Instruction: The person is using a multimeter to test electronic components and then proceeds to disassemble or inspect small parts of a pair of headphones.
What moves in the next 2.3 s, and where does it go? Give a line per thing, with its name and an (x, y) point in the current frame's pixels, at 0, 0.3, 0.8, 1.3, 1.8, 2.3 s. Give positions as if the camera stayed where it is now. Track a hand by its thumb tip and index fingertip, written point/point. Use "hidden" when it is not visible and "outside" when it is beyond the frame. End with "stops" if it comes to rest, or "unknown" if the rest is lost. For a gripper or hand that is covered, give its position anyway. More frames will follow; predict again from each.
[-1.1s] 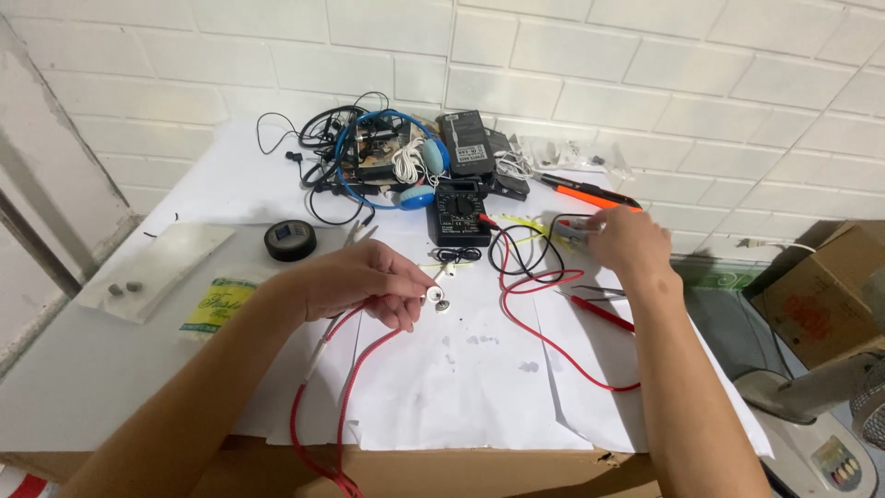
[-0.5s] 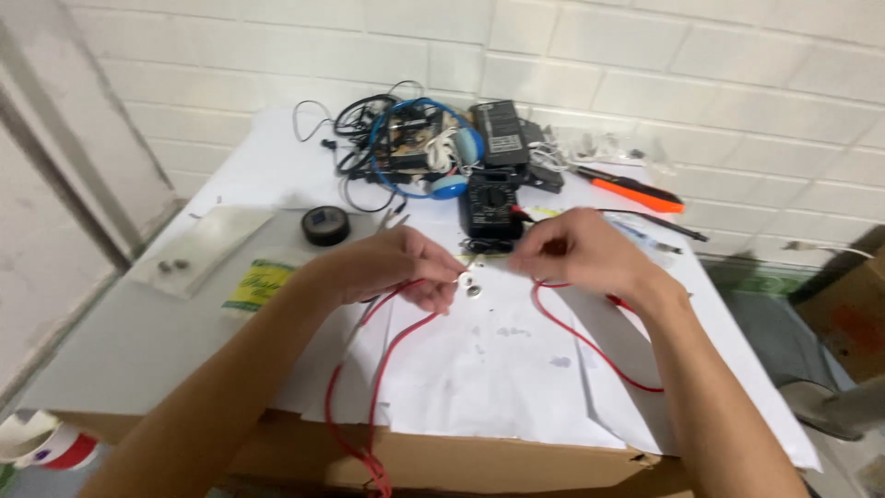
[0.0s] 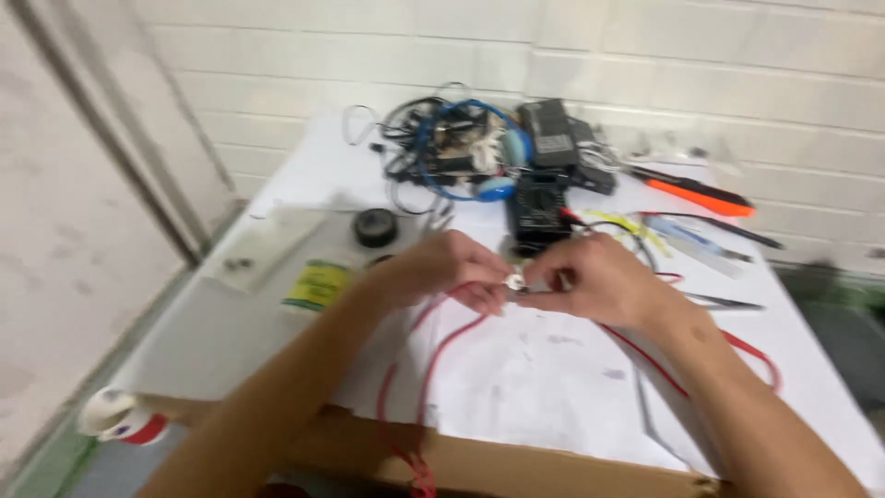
left hand: (506, 272)/(511, 272) (510, 285)/(513, 280) (507, 297)/(509, 290) (509, 283)/(512, 281) (506, 287)/(512, 287) (502, 294)/(508, 288)
right hand: (529, 306)/(530, 285) (533, 311)/(532, 294) (531, 308)/(530, 294) (531, 312)/(530, 297) (569, 256)/(556, 243) (544, 265)/(543, 261)

